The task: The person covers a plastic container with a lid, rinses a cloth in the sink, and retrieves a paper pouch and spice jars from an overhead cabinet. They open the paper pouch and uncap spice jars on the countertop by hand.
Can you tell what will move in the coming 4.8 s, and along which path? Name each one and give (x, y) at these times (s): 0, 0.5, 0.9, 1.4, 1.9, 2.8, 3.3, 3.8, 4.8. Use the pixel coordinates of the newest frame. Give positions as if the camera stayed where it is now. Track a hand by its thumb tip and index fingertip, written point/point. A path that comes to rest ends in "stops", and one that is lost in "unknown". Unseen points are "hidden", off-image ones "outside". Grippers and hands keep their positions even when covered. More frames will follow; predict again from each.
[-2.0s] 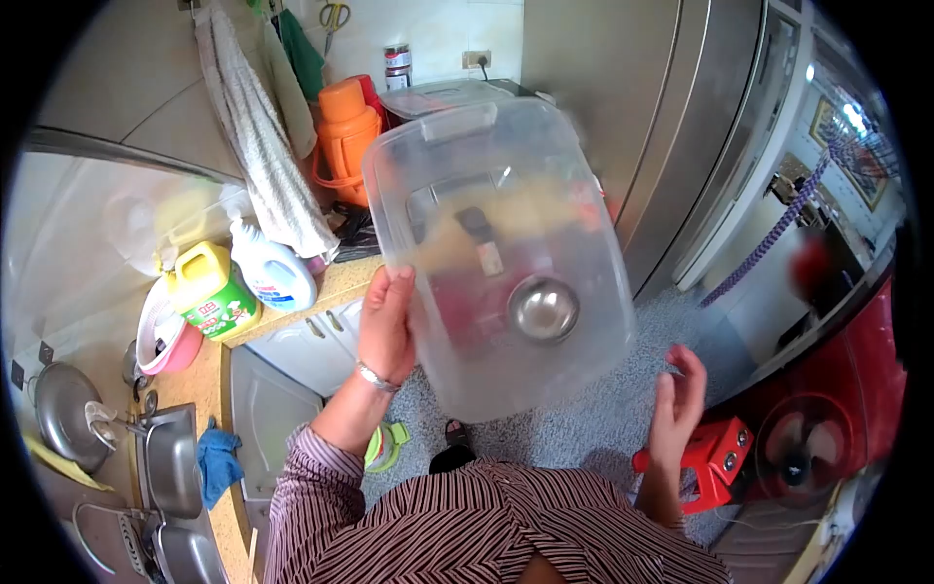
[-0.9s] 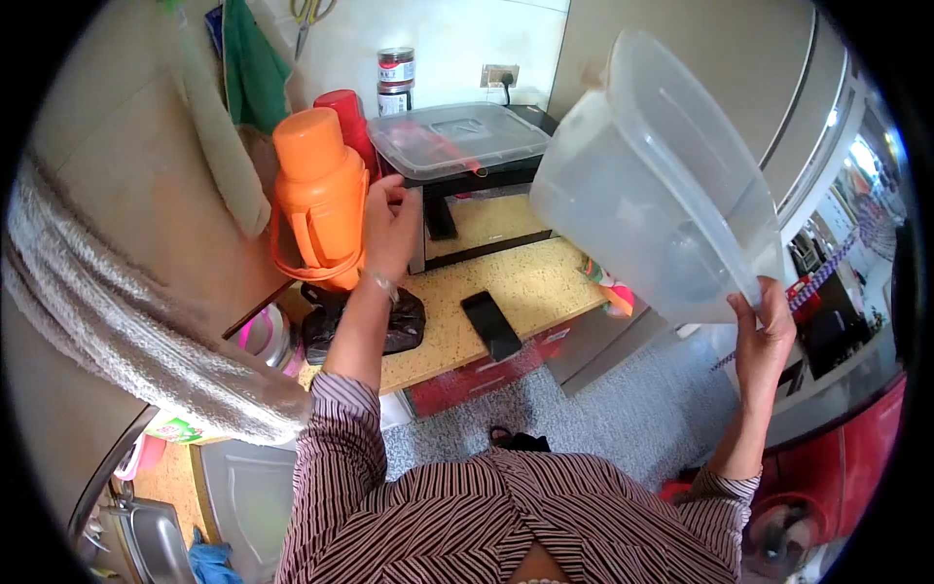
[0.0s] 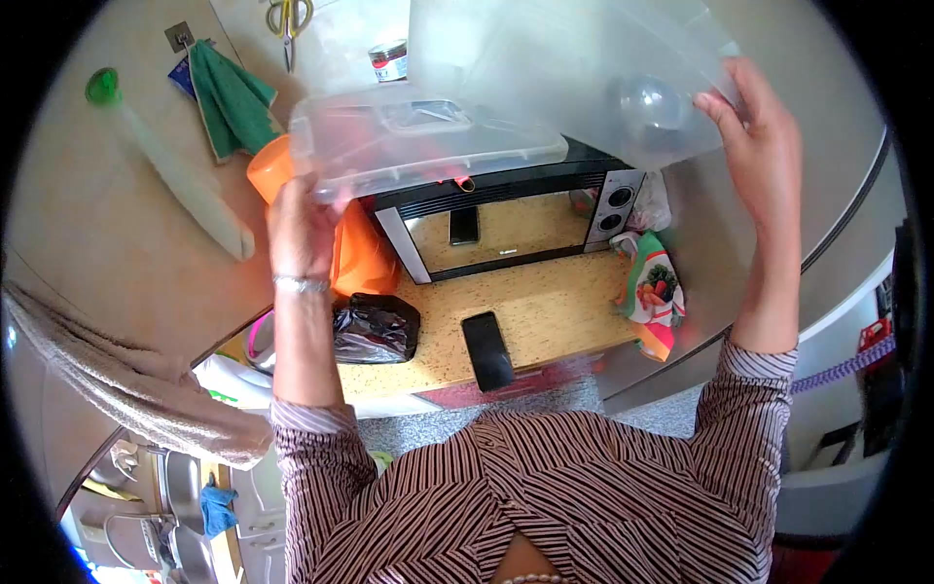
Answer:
clear plastic container: (576, 73) (549, 70) (526, 103) (516, 112) (510, 117) (505, 108) (505, 108) (505, 108) hidden
clear plastic lid with handle: (420, 139) (259, 183) (258, 157) (367, 33) (518, 47) (490, 41) (460, 82) hidden hidden
small steel bowl: (652, 107) (626, 109) (579, 128) (560, 111) (560, 115) (560, 115) (560, 115) (560, 115) hidden
left hand: (304, 175)/(315, 163) (141, 343)/(143, 300) (125, 328)/(133, 283) (145, 185)/(170, 149) (371, 70)/(380, 80) (382, 89)/(368, 85) (420, 431)/(411, 414) (487, 541)/(486, 537) outside
right hand: (704, 94)/(719, 75) (634, 61)/(639, 44) (595, 92)/(597, 74) (604, 64)/(604, 8) (640, 91)/(645, 64) (638, 60)/(659, 35) (495, 308)/(485, 304) (433, 449)/(429, 449) unknown

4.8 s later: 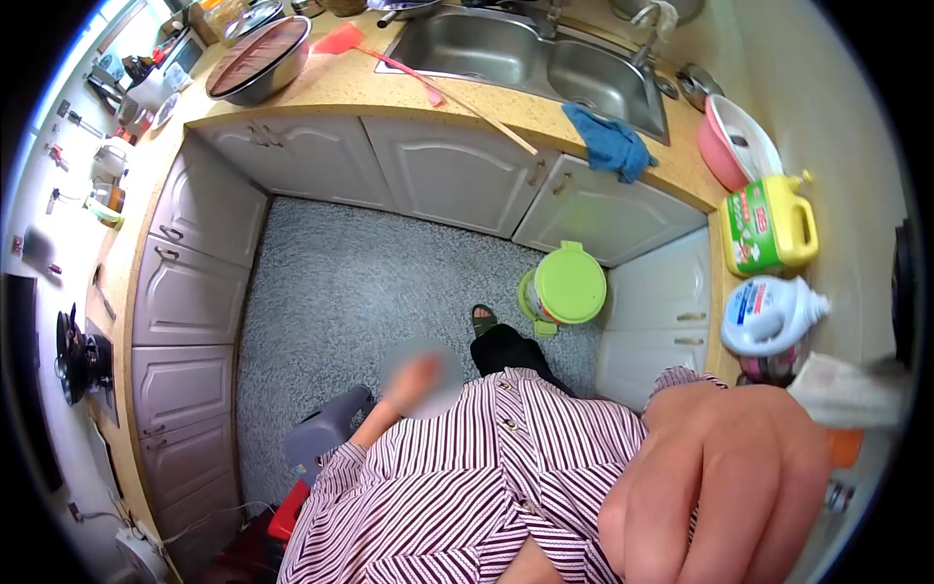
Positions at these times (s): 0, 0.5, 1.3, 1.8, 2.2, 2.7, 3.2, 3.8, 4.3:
red fly swatter with wooden handle: (423, 82) (423, 82) (423, 82) (403, 77) (467, 111) (646, 96) (618, 81) stops
green cloth: hidden hidden (496, 90) (496, 90) (496, 90) (496, 90) (496, 90) (468, 61) outside
left hand: (436, 370)/(437, 358) (416, 324)/(416, 318) (351, 190)/(355, 185) (358, 125)/(363, 120) (375, 87)/(382, 85) (403, 64)/(407, 60) (399, 74)/(401, 62) (401, 75)/(401, 61) (472, 30)/(457, 10)
right hand: (777, 569)/outside (765, 33)/(768, 44) outside (472, 111)/(469, 100) (581, 121)/(579, 115) (680, 177)/(684, 172) (554, 57)/(549, 53) (487, 52)/(491, 56) outside

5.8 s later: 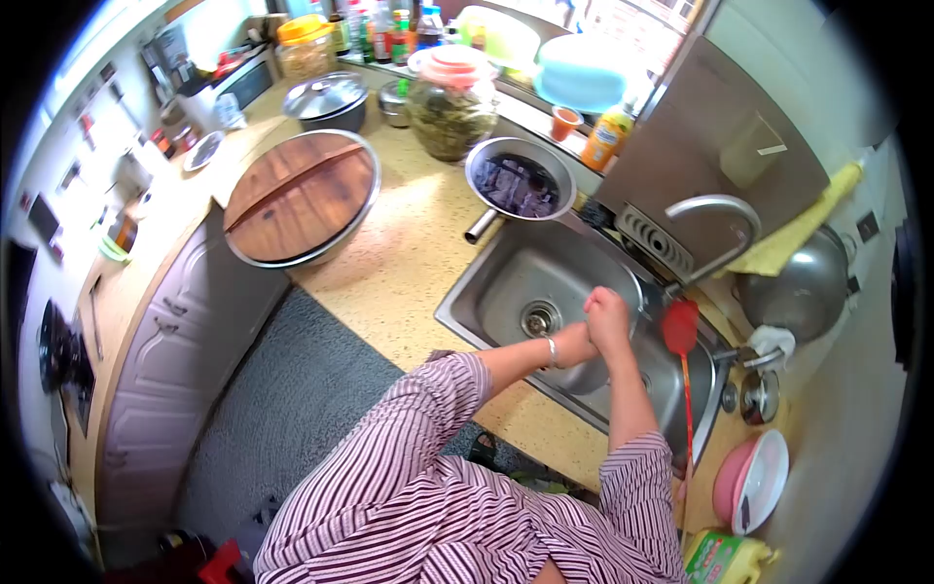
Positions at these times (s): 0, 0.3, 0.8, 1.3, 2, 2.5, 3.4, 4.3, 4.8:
green cloth: hidden (587, 334) (570, 363) (573, 356) (545, 348) (563, 371) (555, 382) (540, 420) (532, 421)
left hand: (605, 348)/(598, 343) (582, 352)/(577, 328) (552, 302)/(558, 304) (550, 308)/(550, 295) (587, 331)/(592, 321) (591, 327)/(602, 317) (555, 349)/(583, 338) (449, 436)/(464, 430) (349, 469)/(349, 461)
right hand: (592, 304)/(586, 305) (596, 311)/(592, 309) (585, 352)/(595, 318) (595, 351)/(599, 331) (593, 339)/(596, 318) (603, 372)/(608, 346) (614, 425)/(630, 410) (555, 499)/(562, 486) (467, 467)/(462, 450)

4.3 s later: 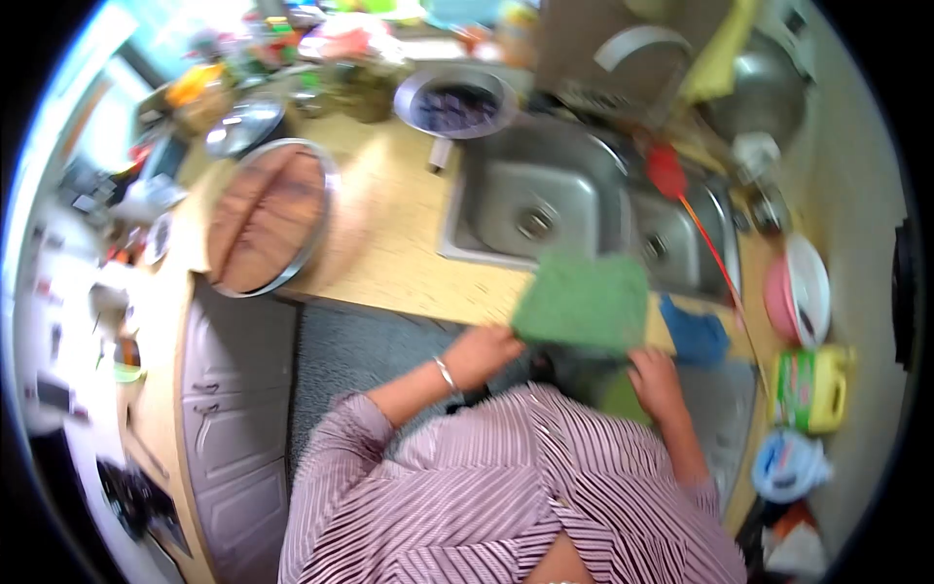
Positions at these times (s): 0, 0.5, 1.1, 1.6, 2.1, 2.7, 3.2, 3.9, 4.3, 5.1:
left hand: (507, 358)/(518, 346) (432, 442)/(429, 436) (341, 465)/(342, 459) (264, 442)/(261, 435) (202, 429)/(201, 424) (165, 403)/(164, 398) (104, 396)/(101, 392) unknown
right hand: (631, 373)/(632, 357) (538, 377)/(525, 363) (302, 397)/(288, 389) (144, 293)/(138, 289) (66, 279)/(61, 274) unknown

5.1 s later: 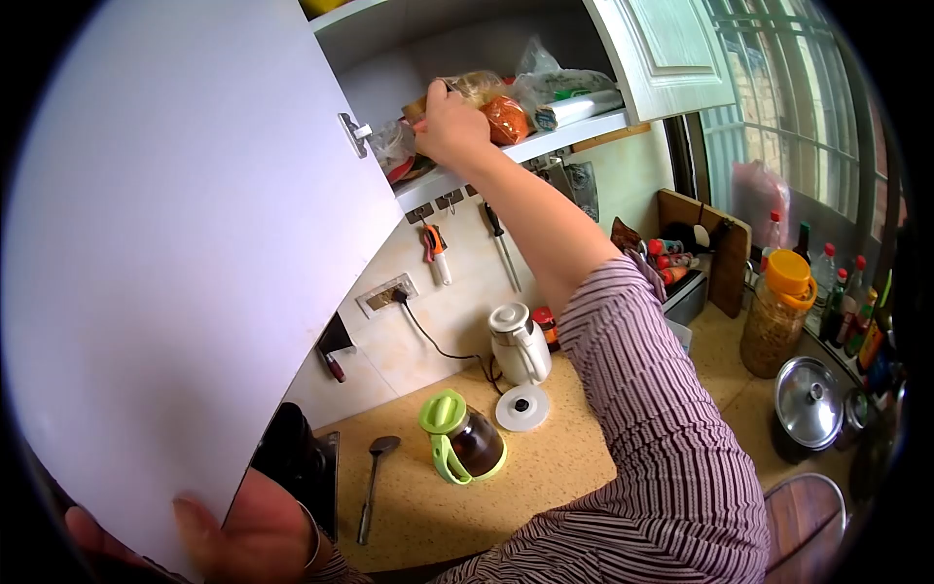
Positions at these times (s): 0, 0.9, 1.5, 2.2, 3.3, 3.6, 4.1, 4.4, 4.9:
white cabinet door: (182, 248) (182, 243) (213, 224) stops
white cabinet door: (664, 55) (664, 55) (664, 55) (675, 50) (760, 67) (677, 63) stops
spice jar with gold lid: (419, 120) (521, 299) (589, 445) stops
roll of plastic bags: (578, 109) (578, 109) (578, 109) (578, 109) (606, 97) (587, 93) (585, 101) hidden hidden
left hand: (158, 486)/(70, 494) (158, 492)/(74, 475) (468, 361)/(435, 299) (581, 123)/(584, 89) (618, 100)/(610, 74) (589, 99)/(588, 82) (574, 102)/(572, 99) stops
right hand: (422, 137)/(442, 103) (542, 327)/(502, 212) (600, 457)/(591, 432) (630, 101)/(613, 82) (813, 89)/(800, 57) (689, 74)/(677, 59) (671, 79)/(660, 73) (665, 85)/(666, 76) (627, 98)/(620, 88)

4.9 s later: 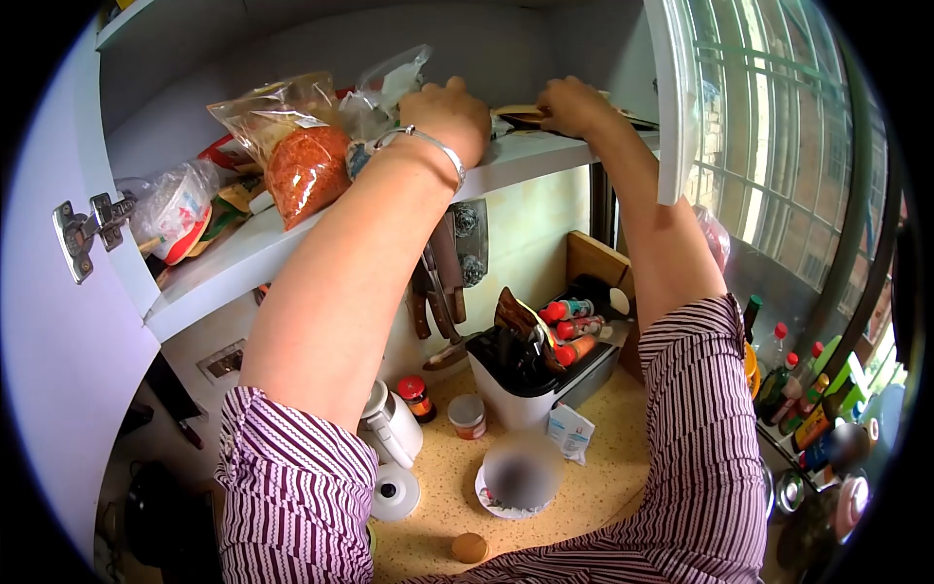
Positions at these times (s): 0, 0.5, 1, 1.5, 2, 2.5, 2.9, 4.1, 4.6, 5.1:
brown paper pouch with white label: (521, 112) (532, 109) (551, 124) (563, 135) (541, 182) (483, 327) (423, 561) outside outside outside
left hand: (460, 121)/(468, 118) (459, 121)/(467, 113) (458, 119)/(466, 112) (473, 120)/(474, 113) (509, 68)/(536, 72) (435, 251)/(465, 225) (344, 545)/(365, 511) outside outside outside
right hand: (550, 122)/(544, 106) (563, 99)/(559, 95) (600, 146)/(595, 125) (621, 227)/(614, 186) (597, 276)/(591, 238) (554, 437)/(540, 426) (571, 550)/(531, 502) outside outside outside

